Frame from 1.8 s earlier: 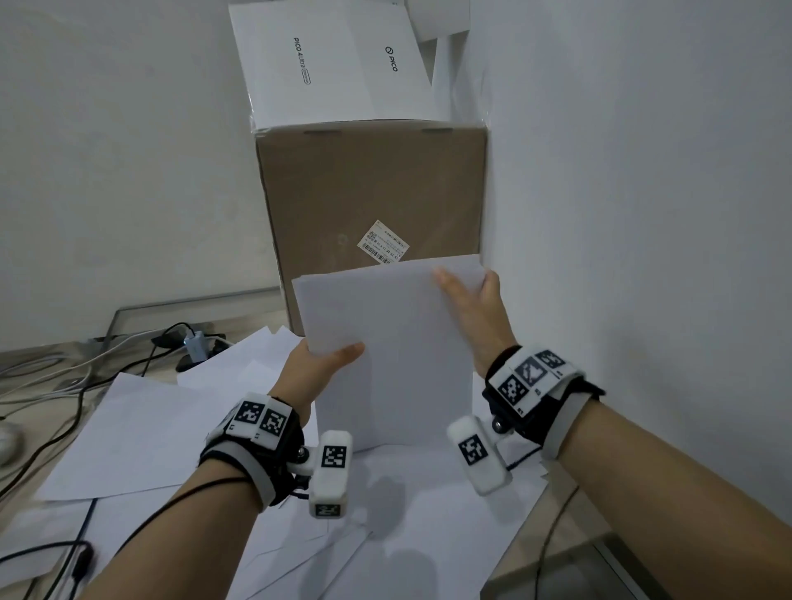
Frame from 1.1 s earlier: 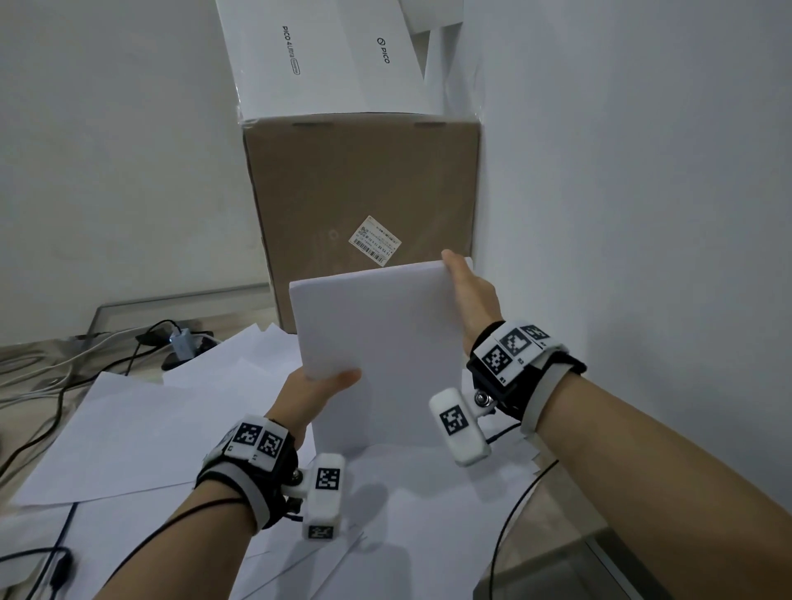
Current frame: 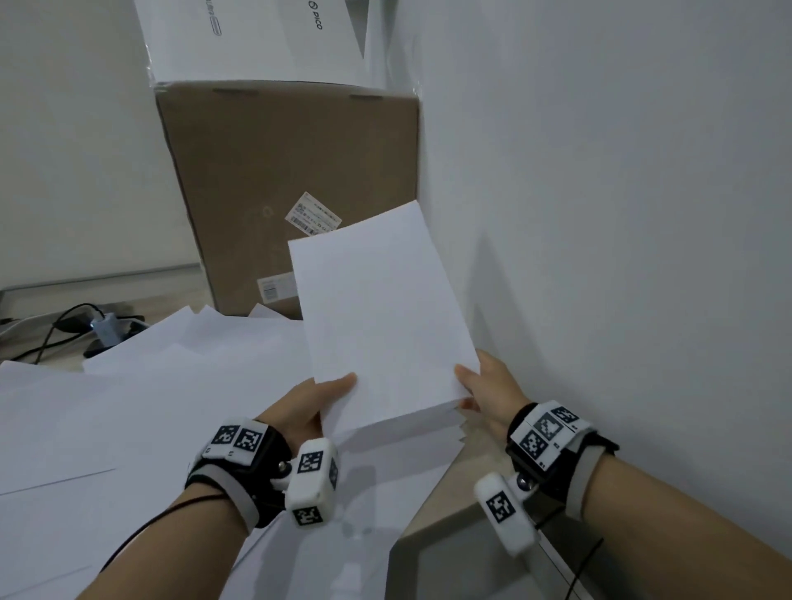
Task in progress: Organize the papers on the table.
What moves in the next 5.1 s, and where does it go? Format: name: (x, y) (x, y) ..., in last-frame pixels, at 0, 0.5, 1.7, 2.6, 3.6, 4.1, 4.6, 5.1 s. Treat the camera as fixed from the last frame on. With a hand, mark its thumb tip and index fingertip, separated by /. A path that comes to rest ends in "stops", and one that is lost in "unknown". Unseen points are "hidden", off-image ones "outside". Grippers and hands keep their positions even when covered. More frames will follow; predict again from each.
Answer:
stack of white paper: (381, 319) (287, 373) (297, 391) (308, 407) (280, 397) (294, 410) (343, 430) (334, 434)
small bunch of white sheets: hidden (390, 366) (421, 308) (353, 386) (372, 357) (352, 381) (381, 388) hidden
left hand: (354, 379)/(365, 382) (261, 427)/(264, 426) (261, 440)/(257, 442) (290, 446)/(296, 439) (269, 447)/(272, 437) (269, 450)/(272, 443) (265, 422)/(287, 446) (281, 462)/(292, 454)
right hand: (458, 363)/(447, 353) (426, 366)/(437, 363) (486, 296)/(490, 290) (342, 468)/(345, 447) (439, 379)/(447, 382) (388, 409)/(401, 422) (427, 406)/(429, 405) (390, 420)/(406, 409)

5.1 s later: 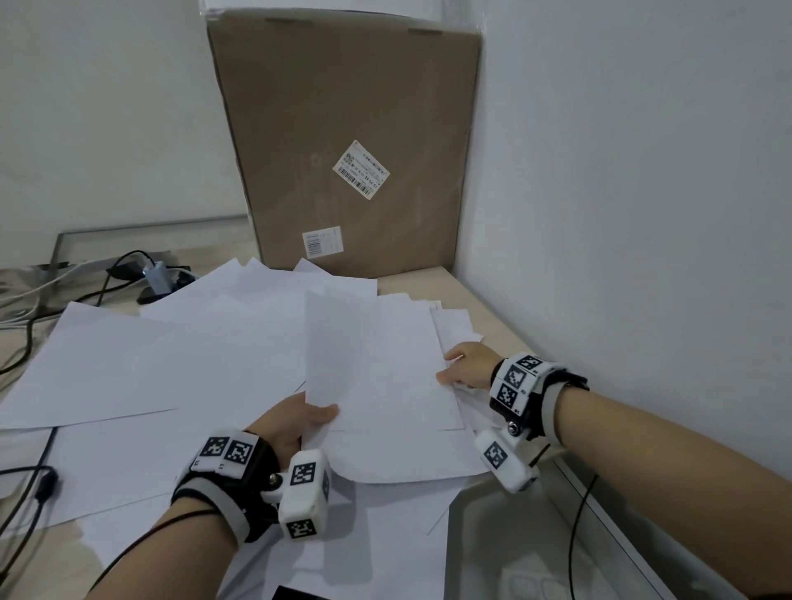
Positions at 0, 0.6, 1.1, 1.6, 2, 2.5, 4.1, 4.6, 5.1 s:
stack of white paper: (386, 390) (386, 251) (379, 297) (361, 294) (354, 366) (353, 376) (361, 401) (357, 403) (357, 407)
fanned bunch of white sheets: hidden hidden hidden hidden (448, 343) (421, 327) (460, 145) (434, 222) (422, 318)
left hand: (337, 412)/(347, 405) (346, 290)/(344, 271) (348, 308)/(347, 291) (326, 326)/(326, 331) (314, 386)/(312, 394) (313, 389)/(307, 402) (322, 402)/(317, 411) stops
right hand: (441, 379)/(454, 370) (444, 280)/(435, 264) (419, 313)/(428, 277) (435, 296)/(433, 290) (471, 358)/(478, 354) (417, 333)/(432, 337) (540, 196)/(528, 185) (490, 273)/(486, 266) (465, 346)/(466, 337)

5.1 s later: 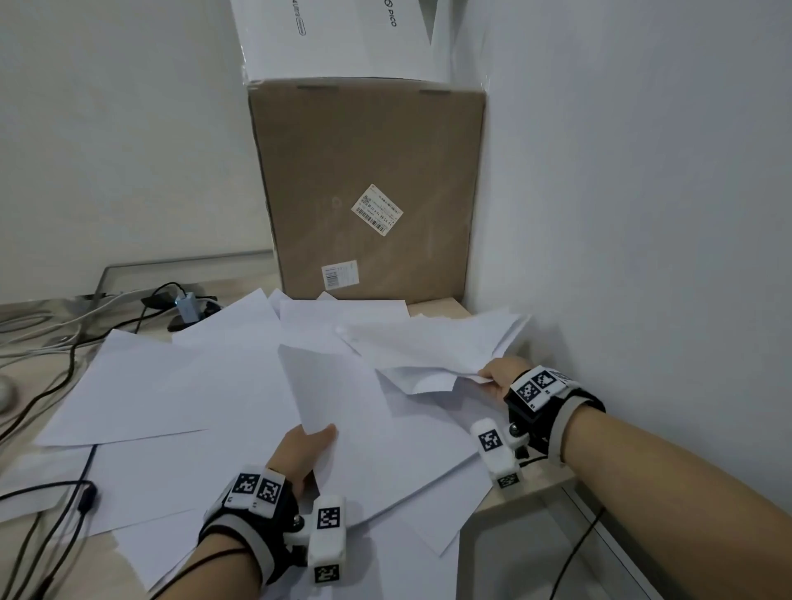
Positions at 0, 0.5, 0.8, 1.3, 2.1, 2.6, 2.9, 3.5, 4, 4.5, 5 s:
stack of white paper: (371, 430) (374, 428) (377, 441) (380, 437) (360, 436) (366, 463) (376, 416) (380, 424) (378, 427) (372, 399) (376, 357)
fanned bunch of white sheets: (433, 346) (425, 313) (416, 363) (428, 342) (466, 336) (422, 366) (413, 402) (453, 359) hidden hidden hidden
left hand: (340, 428)/(338, 434) (317, 410)/(324, 427) (313, 393)/(338, 424) (303, 393)/(330, 432) (319, 424)/(317, 449) (309, 390)/(331, 431) (340, 434)/(323, 445) (345, 431)/(334, 442) (314, 402)/(343, 429) (344, 421)/(331, 414) (374, 402)/(377, 397)
right hand: (475, 373)/(476, 365) (467, 358)/(465, 348) (466, 391)/(468, 384) (477, 382)/(468, 374) (542, 368)/(534, 361) (489, 388)/(487, 386) (452, 415)/(458, 425) (530, 344)/(529, 342) (417, 415)/(431, 434) (440, 402)/(439, 396) (447, 394)/(444, 377)

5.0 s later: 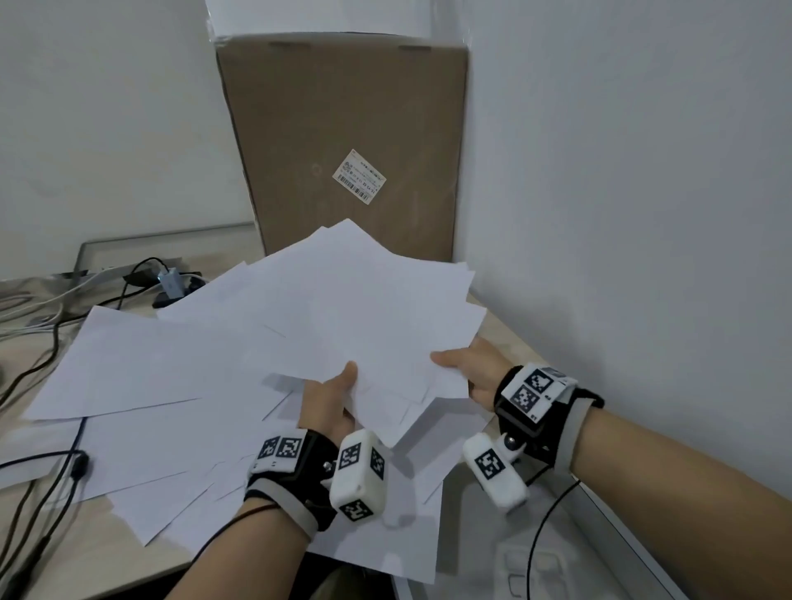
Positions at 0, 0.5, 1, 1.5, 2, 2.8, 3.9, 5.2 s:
stack of white paper: (359, 322) (377, 307) (361, 289) (370, 299) (380, 296) (373, 292) (375, 289) (408, 303)
left hand: (358, 366)/(362, 361) (285, 332)/(260, 321) (276, 294)/(271, 279) (314, 305)/(305, 287) (323, 289)/(321, 278) (309, 283)/(307, 272) (316, 298)/(313, 291) (327, 287)/(321, 286)
right hand: (430, 355)/(427, 340) (480, 326)/(477, 311) (459, 307)/(450, 298) (444, 310)/(446, 301) (453, 304)/(449, 291) (445, 275)/(446, 265) (445, 293)/(446, 281) (480, 317)/(474, 314)

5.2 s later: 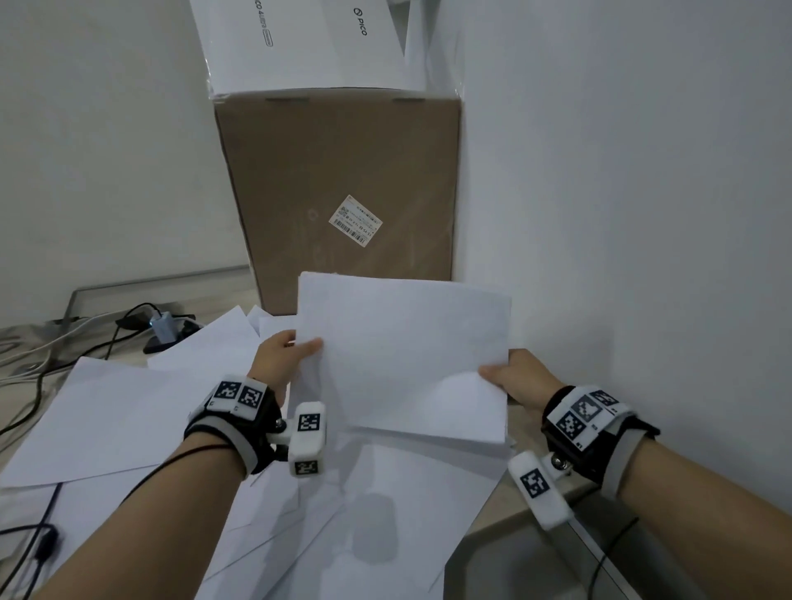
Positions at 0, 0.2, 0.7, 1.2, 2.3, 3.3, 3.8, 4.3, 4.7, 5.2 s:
stack of white paper: (403, 356) (464, 318) (468, 333) (489, 388) stops
loose bundle of white sheets: hidden hidden hidden (358, 477) (347, 447) (385, 316) (413, 227) (383, 289) (321, 402) (279, 438)
left hand: (320, 339)/(315, 336) (321, 347)/(315, 341) (306, 403)/(309, 394) (231, 445)/(218, 440) (224, 514)/(216, 507) (245, 470)/(258, 481) (380, 387)/(394, 407) (309, 347)/(316, 350) (241, 439)/(252, 450) (219, 494)/(210, 507)
right hand: (479, 368)/(473, 364) (504, 358)/(498, 357) (475, 349)/(475, 360) (486, 420)/(494, 424) (422, 478)/(423, 471) (509, 258)/(502, 263) (526, 227)/(529, 236) (465, 293)/(454, 289) (372, 407)/(376, 408) (368, 367)/(377, 381)

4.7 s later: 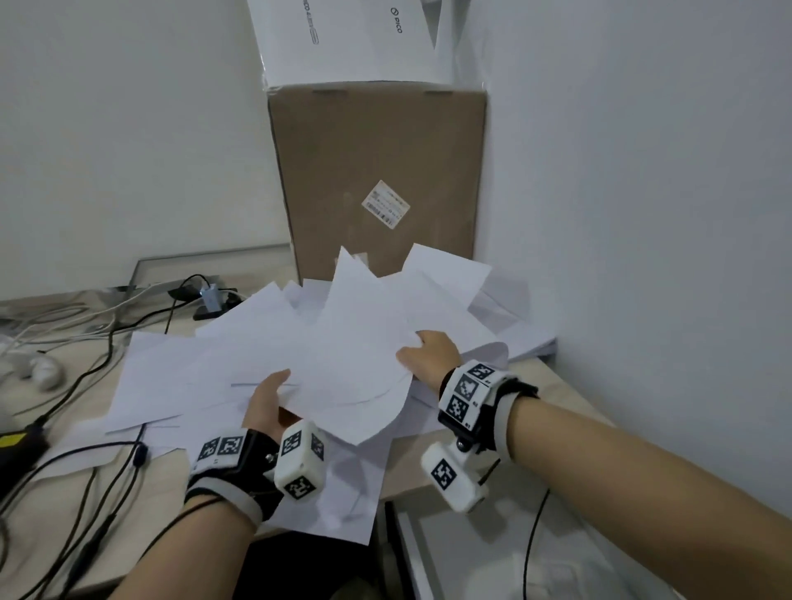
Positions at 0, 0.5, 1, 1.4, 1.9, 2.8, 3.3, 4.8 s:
loose bundle of white sheets: (359, 353) (320, 385) (332, 397) (341, 414) (342, 403) (335, 374) (333, 378) (334, 329)
white paper sheet: hidden hidden (370, 249) (376, 330) (359, 384) hidden hidden hidden
curled white paper sheet: (445, 275) (445, 275) (445, 275) (445, 275) (445, 275) (425, 284) (386, 262) hidden
left hand: (294, 376)/(305, 383) (271, 427)/(261, 440) (276, 435)/(278, 441) (272, 426)/(283, 436) (286, 407)/(288, 424) (289, 408)/(282, 405) (290, 406)/(288, 411) (292, 367)/(293, 356)
right hand: (404, 357)/(407, 356) (401, 322)/(408, 336) (363, 184)/(366, 203) (388, 314)/(394, 325) (419, 415)/(417, 409) (444, 313)/(446, 312) (418, 287)/(411, 288) (410, 326)/(429, 310)

